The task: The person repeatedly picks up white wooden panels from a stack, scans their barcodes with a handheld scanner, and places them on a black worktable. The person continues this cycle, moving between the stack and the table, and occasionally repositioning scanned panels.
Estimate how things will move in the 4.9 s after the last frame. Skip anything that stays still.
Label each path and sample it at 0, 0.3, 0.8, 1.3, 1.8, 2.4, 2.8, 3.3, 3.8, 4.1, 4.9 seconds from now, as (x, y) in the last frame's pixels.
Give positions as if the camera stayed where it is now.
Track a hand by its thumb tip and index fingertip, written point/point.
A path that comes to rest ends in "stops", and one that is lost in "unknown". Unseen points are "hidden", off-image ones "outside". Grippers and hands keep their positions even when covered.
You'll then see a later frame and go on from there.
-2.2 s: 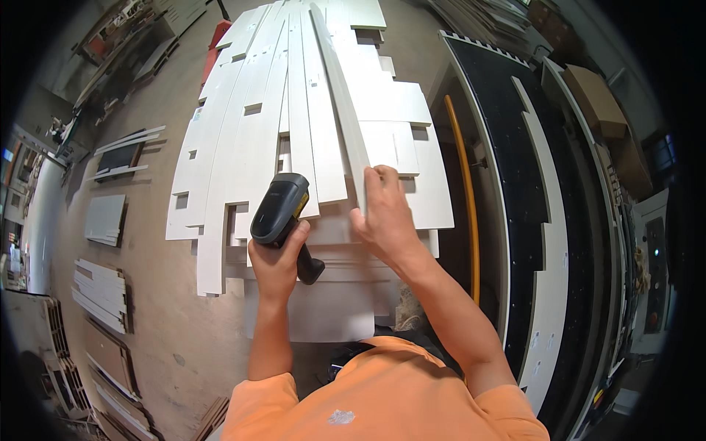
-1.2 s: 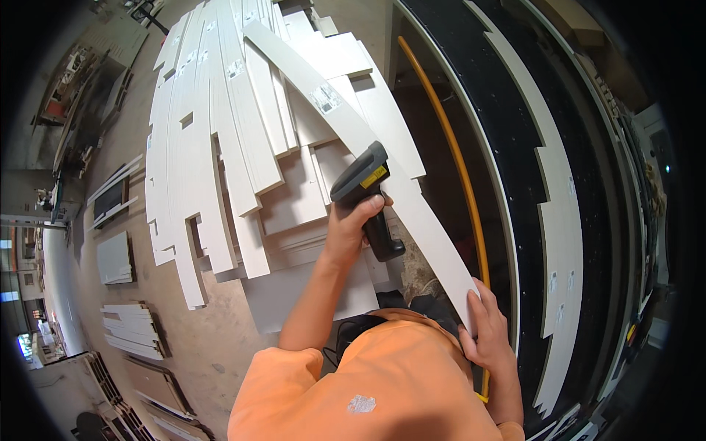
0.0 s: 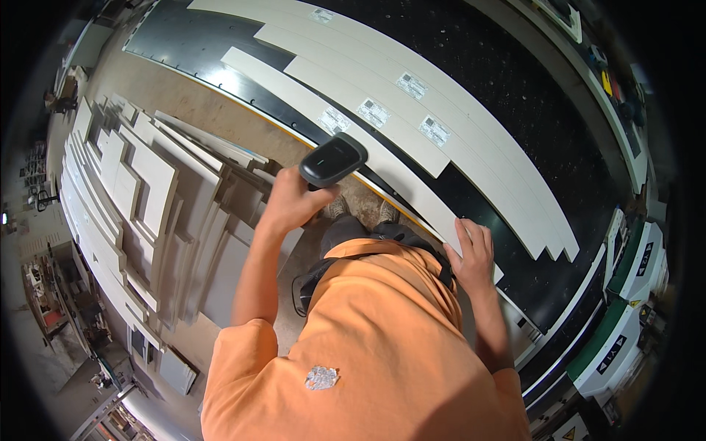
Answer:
black handheld barcode scanner: (330, 163) (289, 152) (285, 142) (297, 161) (298, 154) (309, 111) (313, 105) (300, 124) (311, 102) (363, 87) (406, 78)
long white panel with label: (370, 152) (367, 155) (360, 145) (368, 152) (366, 153) (369, 146) (367, 138) (368, 138) (393, 157) stops
left hand: (333, 189)/(326, 181) (287, 177)/(274, 172) (285, 168)/(274, 165) (300, 183)/(293, 184) (301, 176)/(296, 178) (318, 119)/(323, 123) (323, 110)/(329, 116) (307, 131)/(316, 133) (311, 107)/(321, 111) (370, 90)/(372, 100) (415, 80)/(415, 84)
right hand: (451, 248)/(459, 221) (451, 245)/(460, 217) (451, 246)/(457, 219) (453, 224)/(445, 216) (453, 224)/(444, 222) (445, 228)/(452, 205) (448, 223)/(458, 205) (428, 263)/(430, 261) (478, 298)/(484, 305) (521, 321)/(522, 325) (578, 168)/(588, 164)

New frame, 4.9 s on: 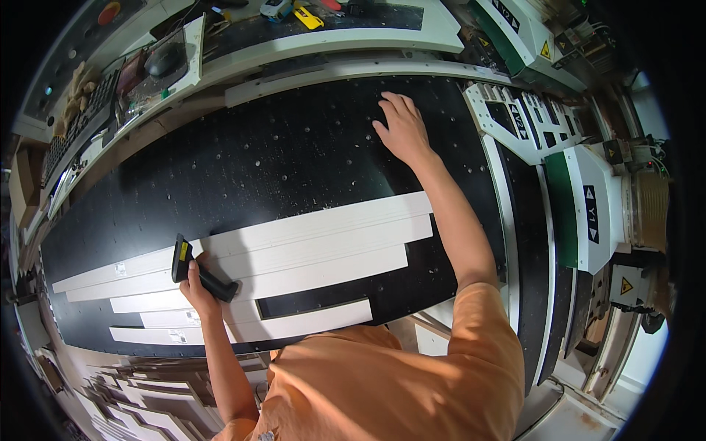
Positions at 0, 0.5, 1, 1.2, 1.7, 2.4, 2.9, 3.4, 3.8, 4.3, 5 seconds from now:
black handheld barcode scanner: (188, 265) (189, 265) (199, 255) (201, 249) (181, 299) (177, 311) (177, 312) (184, 302) (181, 346) outside outside
white panel with drilled holes: (370, 68) (309, 75) (260, 114) (243, 161) (226, 298) (226, 298) (226, 298) (217, 296) (186, 349) outside outside
extra-long white panel with label: (234, 239) (234, 239) (234, 239) (234, 239) (197, 241) (260, 110) (285, 81) (230, 94) (208, 87) (156, 122) hidden
left hand: (191, 261)/(198, 255) (194, 263)/(202, 258) (204, 254)/(211, 251) (210, 250)/(213, 243) (186, 300)/(193, 294) (177, 313)/(184, 305) (178, 315)/(187, 308) (189, 300)/(197, 294) (191, 348)/(190, 339) outside outside
right hand: (378, 122)/(383, 104) (288, 94)/(288, 71) (268, 121)/(256, 109) (278, 170)/(263, 157) (222, 263)/(203, 228) (269, 117)/(278, 95) (313, 85)/(325, 75) (317, 81)/(338, 69) (323, 72)/(336, 60) (262, 128)/(264, 113) outside

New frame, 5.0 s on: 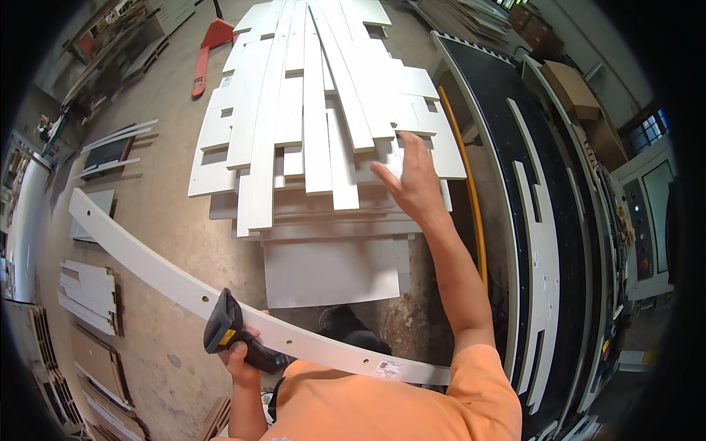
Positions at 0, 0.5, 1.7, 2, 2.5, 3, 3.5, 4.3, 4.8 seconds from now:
black handheld barcode scanner: (229, 329) (209, 294) (177, 282) (127, 326) (98, 374) (82, 370) (69, 363) (50, 314) (40, 291)
white panel with drilled holes: (245, 320) (222, 287) (201, 282) (164, 326) (142, 369) (98, 362) (70, 353) (41, 298) (34, 274)
narrow white panel with label: (343, 83) (348, 93) (342, 118) (332, 91) (113, 203) (82, 233) (77, 272) (71, 274) (66, 272)
left hand: (239, 346)/(237, 320) (220, 311)/(225, 289) (178, 290)/(190, 278) (123, 332)/(141, 330) (96, 378)/(105, 376) (80, 371)/(85, 370) (68, 361)/(71, 361) (48, 310)/(54, 314) (37, 286)/(42, 286)
right hand: (378, 167)/(406, 135) (365, 193)/(386, 159) (396, 163)/(415, 149) (417, 149)/(434, 130) (178, 231)/(204, 188) (109, 247)/(109, 229) (84, 272)/(88, 263) (75, 278)/(76, 270) (77, 279)/(80, 276)

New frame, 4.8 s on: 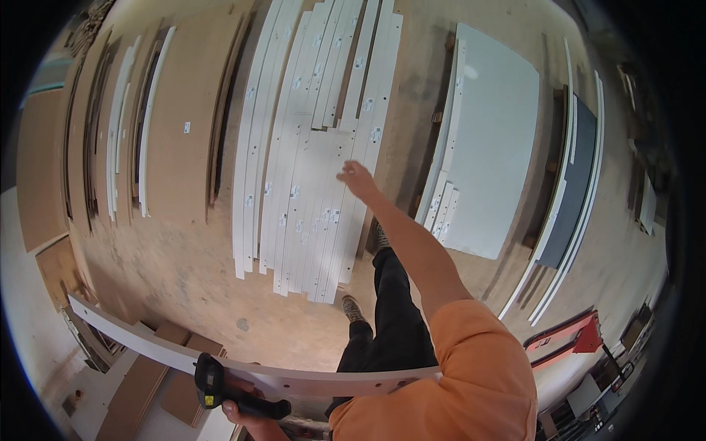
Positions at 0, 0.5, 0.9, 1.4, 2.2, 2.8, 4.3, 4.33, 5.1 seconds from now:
black handheld barcode scanner: (217, 386) (259, 293) (423, 301) (354, 326) (394, 355) (404, 369) outside outside outside
white panel with drilled holes: (248, 377) (322, 371) (461, 360) (524, 191) (465, 127) (467, 103) hidden hidden hidden
left hand: (225, 402)/(244, 391) (266, 297)/(272, 289) (425, 308)/(420, 307) (363, 331)/(360, 335) (402, 355)/(397, 355) (411, 373)/(411, 373) outside outside outside
right hand: (337, 179)/(347, 167) (425, 362)/(421, 338) (430, 402)/(445, 391) (472, 260)/(486, 251) (443, 168)/(456, 165) (438, 257)/(442, 249) (266, 411)/(266, 408) (267, 416)/(266, 413) outside

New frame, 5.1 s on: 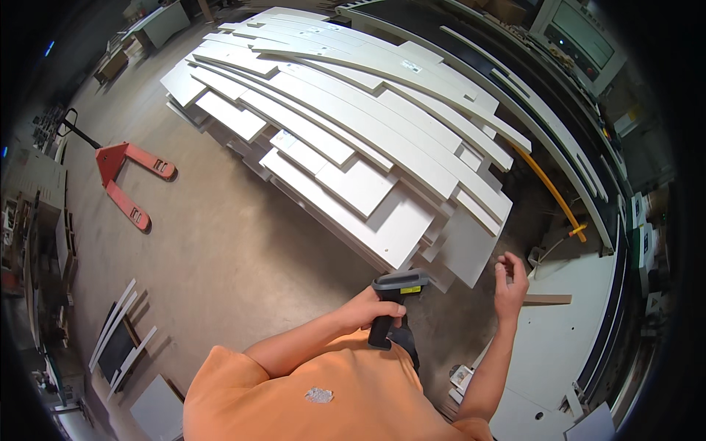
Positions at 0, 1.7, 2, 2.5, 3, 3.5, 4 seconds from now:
black handheld barcode scanner: (396, 291) (494, 290) (532, 292) (557, 295) (562, 258) (580, 254) (588, 243)
slim white panel with label: (408, 75) (568, 234) (563, 257) (564, 301) (574, 313) (590, 307) (607, 290)
left hand: (403, 308)/(408, 295) (495, 311)/(498, 296) (534, 310)/(532, 303) (560, 309)/(556, 306) (565, 268)/(558, 270) (582, 264)/(577, 266) (592, 251)/(587, 250)
right hand: (500, 262)/(505, 251) (507, 331)/(512, 332) (515, 326)/(519, 327) (522, 351)/(525, 347) (537, 343)/(535, 344) (538, 334)/(539, 334) (530, 294)/(532, 295)

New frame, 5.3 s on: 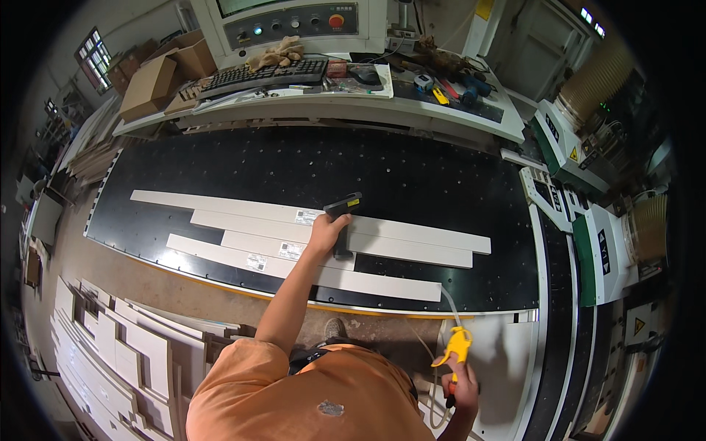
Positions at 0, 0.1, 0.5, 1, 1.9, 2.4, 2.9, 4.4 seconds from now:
black handheld barcode scanner: (343, 211) (343, 210) (348, 210) (344, 209) (245, 344) (234, 404) outside (227, 372)
yellow air blow gun: (457, 347) (431, 357) (416, 376) (406, 376) (440, 312) hidden hidden hidden
white panel with label: hidden hidden hidden hidden hidden (99, 383) (101, 378) (257, 328)
left hand: (348, 217)/(345, 224) (349, 216)/(347, 223) (354, 215)/(350, 225) (350, 215)/(345, 223) (259, 352)/(251, 338) (250, 410)/(236, 397) outside/(213, 440) (240, 397)/(234, 390)
right hand: (462, 360)/(448, 356) (440, 370)/(423, 372) (432, 384)/(412, 384) (418, 392)/(405, 393) (442, 305)/(447, 306) (221, 369)/(206, 349) (140, 398)/(127, 375) (322, 332)/(301, 305)

